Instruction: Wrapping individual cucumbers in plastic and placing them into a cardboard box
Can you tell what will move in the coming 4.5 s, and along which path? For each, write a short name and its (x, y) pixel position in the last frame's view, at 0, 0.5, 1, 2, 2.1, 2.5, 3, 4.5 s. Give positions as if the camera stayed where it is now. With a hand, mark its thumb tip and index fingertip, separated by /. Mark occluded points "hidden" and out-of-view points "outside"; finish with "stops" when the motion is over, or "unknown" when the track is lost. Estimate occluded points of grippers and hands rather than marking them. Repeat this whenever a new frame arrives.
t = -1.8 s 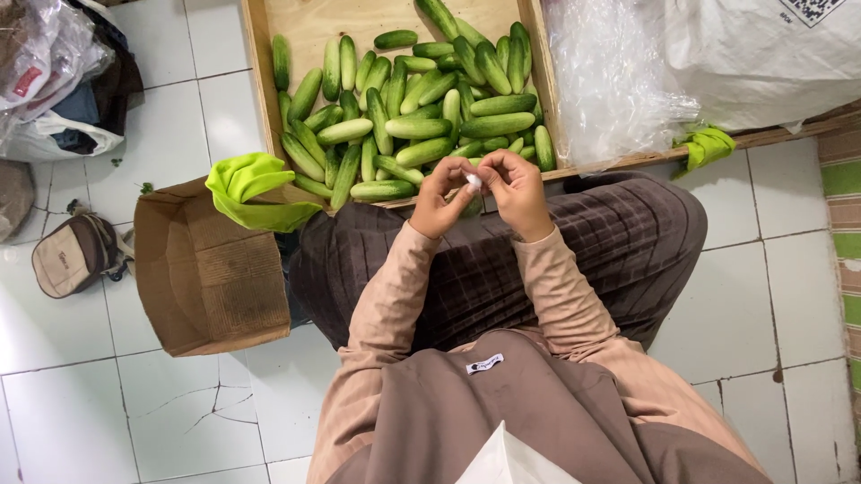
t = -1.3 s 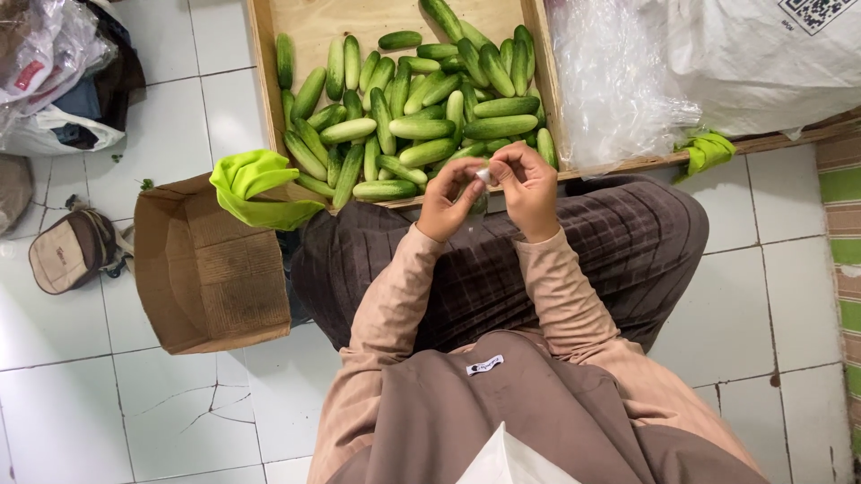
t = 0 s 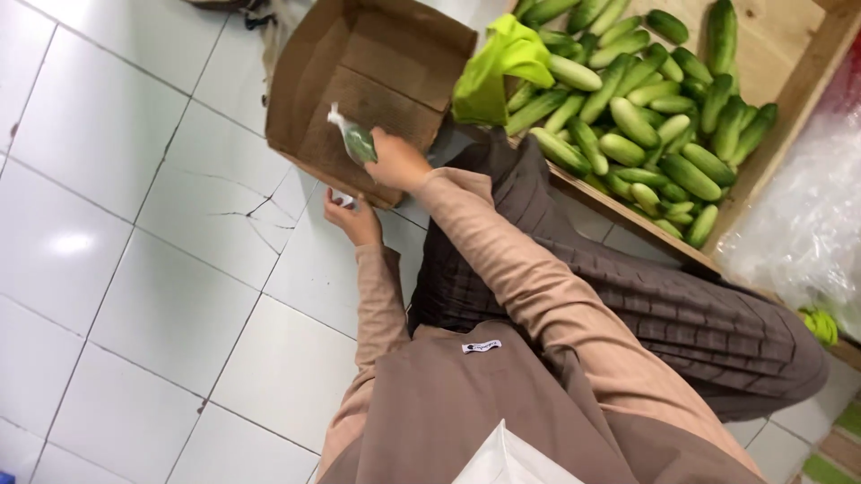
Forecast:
cucumber in knotted plastic bag: (357, 141) (362, 180) (361, 180) (371, 181) stops
lime green cloth: (500, 70) (500, 70) (500, 70) (500, 88) (534, 97) (650, 210) (641, 222) (641, 193)
pale-tipped green cucumber: (558, 151) (558, 151) (558, 151) (558, 151) (558, 151) (558, 151) (547, 154) (629, 190)
left hand: (361, 194)/(326, 189) (370, 194)/(352, 184) (366, 197)/(349, 194) (437, 202)/(431, 203) (446, 193)/(434, 190) (573, 144)/(561, 137) (530, 161)/(538, 137) (637, 170)/(652, 182)
right hand: (368, 165)/(373, 141) (376, 182)/(373, 172) (371, 176)/(373, 159) (532, 76)/(537, 71) (591, 89)/(593, 89) (701, 179)/(700, 182) (711, 194)/(699, 212) (650, 196)/(708, 162)

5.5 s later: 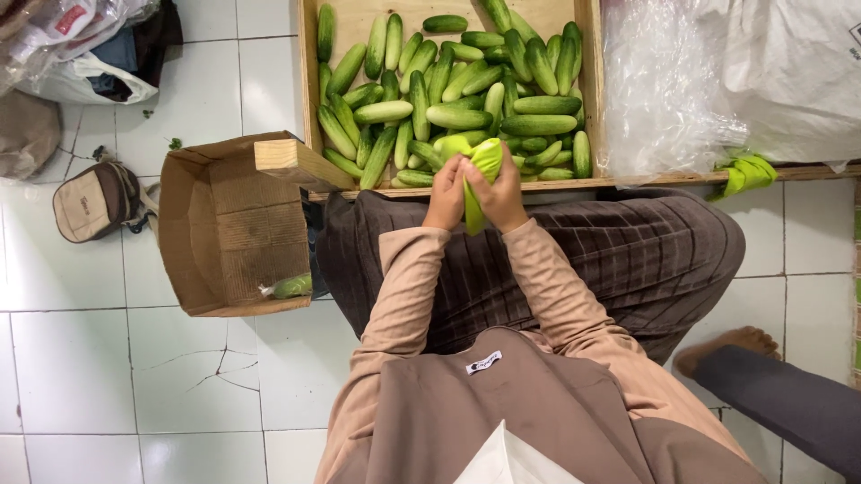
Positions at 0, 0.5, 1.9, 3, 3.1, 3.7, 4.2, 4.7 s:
lime green cloth: (476, 172) (494, 170) (476, 179) (486, 210) (490, 207) (496, 184) (484, 197) (465, 168)
pale-tipped green cucumber: (468, 168) (491, 162) (490, 148) (467, 165) (467, 167) (453, 167) (464, 157) (454, 154)
left hand: (460, 160)/(473, 170) (469, 168)/(488, 191) (468, 157)/(492, 176) (466, 156)/(473, 133) (467, 159)/(471, 134) (444, 155)/(438, 149) (458, 160)/(451, 135) (446, 164)/(446, 156)
right hand: (465, 165)/(472, 155) (535, 145)/(506, 154) (506, 156)/(493, 142) (470, 167)/(473, 195) (478, 156)/(477, 189) (493, 179)/(493, 160) (491, 183)/(491, 157) (469, 189)/(467, 149)

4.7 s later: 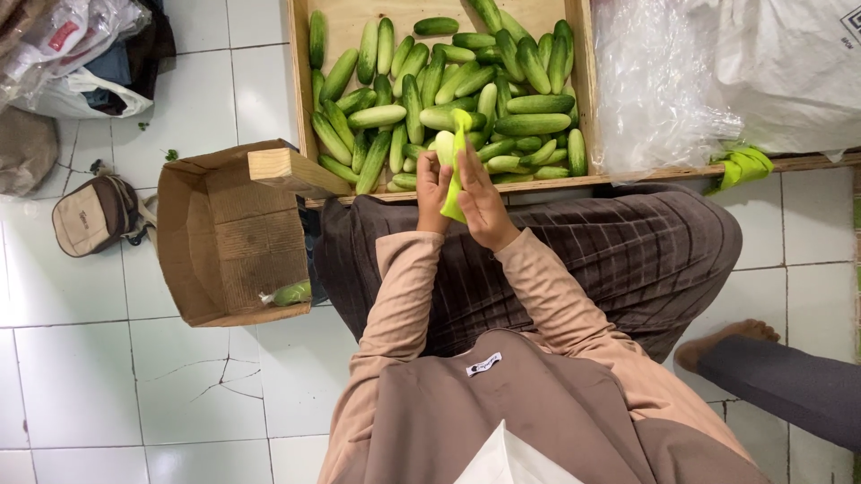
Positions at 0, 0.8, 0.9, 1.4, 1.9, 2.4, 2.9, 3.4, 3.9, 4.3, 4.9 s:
lime green cloth: (457, 168) (467, 172) (463, 173) (465, 178) (490, 170) (482, 171) (468, 174) (479, 189) (470, 210) (472, 213) (486, 188)
pale-tipped green cucumber: (447, 155) (466, 170) (463, 173) (458, 173) (487, 163) (497, 145) (491, 147) (488, 151) (462, 172) (457, 168) (453, 162)
left hand: (440, 164)/(440, 156) (465, 174)/(473, 163) (461, 176)/(471, 160) (440, 166)/(454, 164) (471, 170)/(483, 161) (466, 160)/(491, 181) (468, 160)/(482, 181) (461, 171)/(455, 149) (458, 162)/(480, 142) (453, 155)/(459, 131) (444, 159)/(437, 134)
right hand: (462, 189)/(459, 149) (481, 138)/(471, 156) (463, 153)/(463, 154) (469, 151)/(442, 153) (535, 131)/(506, 150) (509, 141)/(489, 150) (472, 165)/(477, 156) (514, 149)/(487, 173) (480, 157)/(468, 179) (471, 160)/(452, 164) (505, 158)/(486, 167)

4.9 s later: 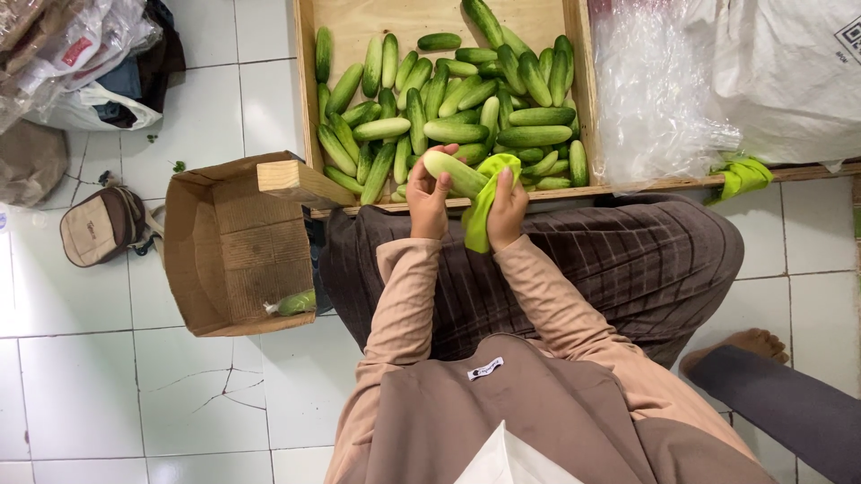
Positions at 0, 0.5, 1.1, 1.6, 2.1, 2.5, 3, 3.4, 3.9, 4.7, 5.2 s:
lime green cloth: (488, 199) (443, 189) (454, 200) (445, 216) (454, 223) (451, 230) (441, 161) (330, 180) (285, 177) (292, 179) (292, 179)
pale-tipped green cucumber: (456, 173) (439, 189) (444, 190) (434, 180) (442, 186) (427, 183) (425, 194) (307, 221) (269, 235) (534, 190) (599, 188)
left hand: (448, 171)/(441, 146) (426, 170)/(439, 172) (452, 178)/(453, 173) (405, 168)/(418, 160) (437, 169)/(457, 167) (396, 170)/(424, 160) (448, 190)/(429, 169) (319, 201)/(306, 200) (238, 216)/(242, 220) (521, 160)/(539, 162) (596, 146)/(574, 143)
right hand: (507, 170)/(489, 179) (444, 199)/(431, 169) (459, 168)/(452, 138) (446, 200)/(448, 167) (456, 180)/(445, 197) (449, 197)/(446, 215) (443, 156)/(438, 154) (321, 156)/(321, 146) (290, 136)/(295, 109) (519, 215)/(527, 186) (582, 201)/(599, 181)

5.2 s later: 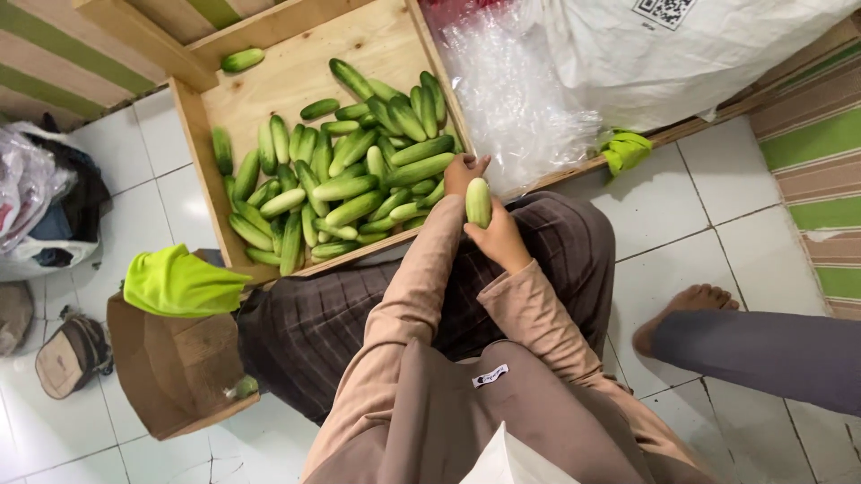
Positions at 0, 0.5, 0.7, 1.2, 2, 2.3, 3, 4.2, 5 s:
pale-tipped green cucumber: (479, 204) (492, 197) (508, 195) (497, 194) (395, 232) (393, 243) (376, 228) (352, 252) (367, 250)
small clear plastic bag: (484, 164) (472, 150) (463, 159) (435, 211) (350, 219) (351, 224) (363, 243) (349, 242) (362, 239)
left hand: (490, 158)/(474, 159) (470, 140)/(465, 148) (445, 146)/(440, 152) (399, 216)/(425, 206) (361, 222)/(354, 225) (352, 225)/(345, 229) (381, 246)/(380, 217) (335, 236)/(360, 221) (364, 233)/(383, 225)
right hand: (465, 221)/(480, 197) (476, 211)/(489, 193) (488, 194)/(502, 185) (462, 200)/(479, 193) (393, 254)/(401, 212) (398, 259)/(390, 228) (358, 245)/(363, 209) (350, 239)/(350, 246) (341, 231)/(336, 231)

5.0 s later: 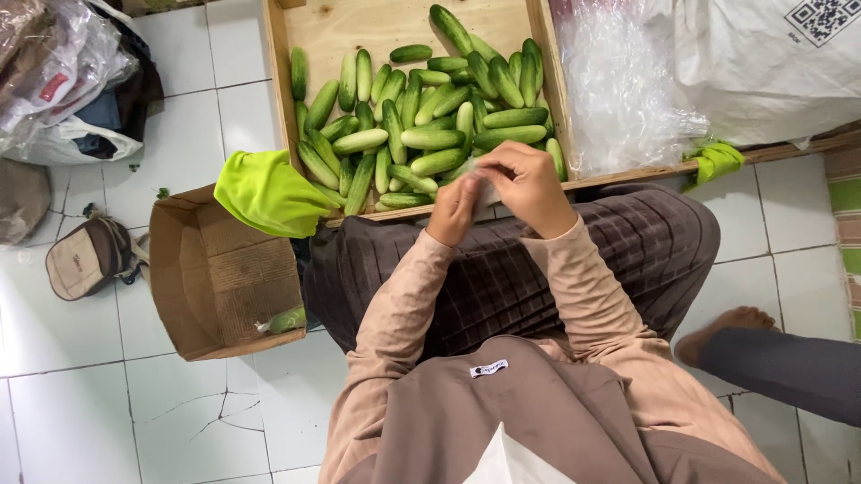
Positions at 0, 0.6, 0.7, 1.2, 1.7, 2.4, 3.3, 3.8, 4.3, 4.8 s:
pale-tipped green cucumber: (480, 196) hidden hidden hidden hidden (509, 227) (524, 167) (477, 189) (471, 189) (468, 192)
small clear plastic bag: (478, 184) (478, 181) (481, 190) (485, 184) (488, 185) (513, 214) (518, 166) (477, 183) (469, 181) (467, 177)
left hand: (471, 180)/(489, 178) (483, 185)/(476, 196) (481, 186)/(476, 195) (485, 192)/(484, 190) (484, 185)/(478, 192) (541, 174)/(534, 176) (497, 169)/(490, 170) (471, 182)/(463, 186) (466, 185)/(460, 184) (465, 185)/(468, 185)
right hand: (472, 168)/(471, 166) (476, 196)/(467, 172) (480, 193)/(483, 178) (517, 178)/(514, 180) (499, 183)/(503, 179) (521, 164)/(515, 172) (482, 181)/(487, 186) (477, 193)/(477, 193) (468, 195)/(471, 189) (471, 187)/(471, 189)

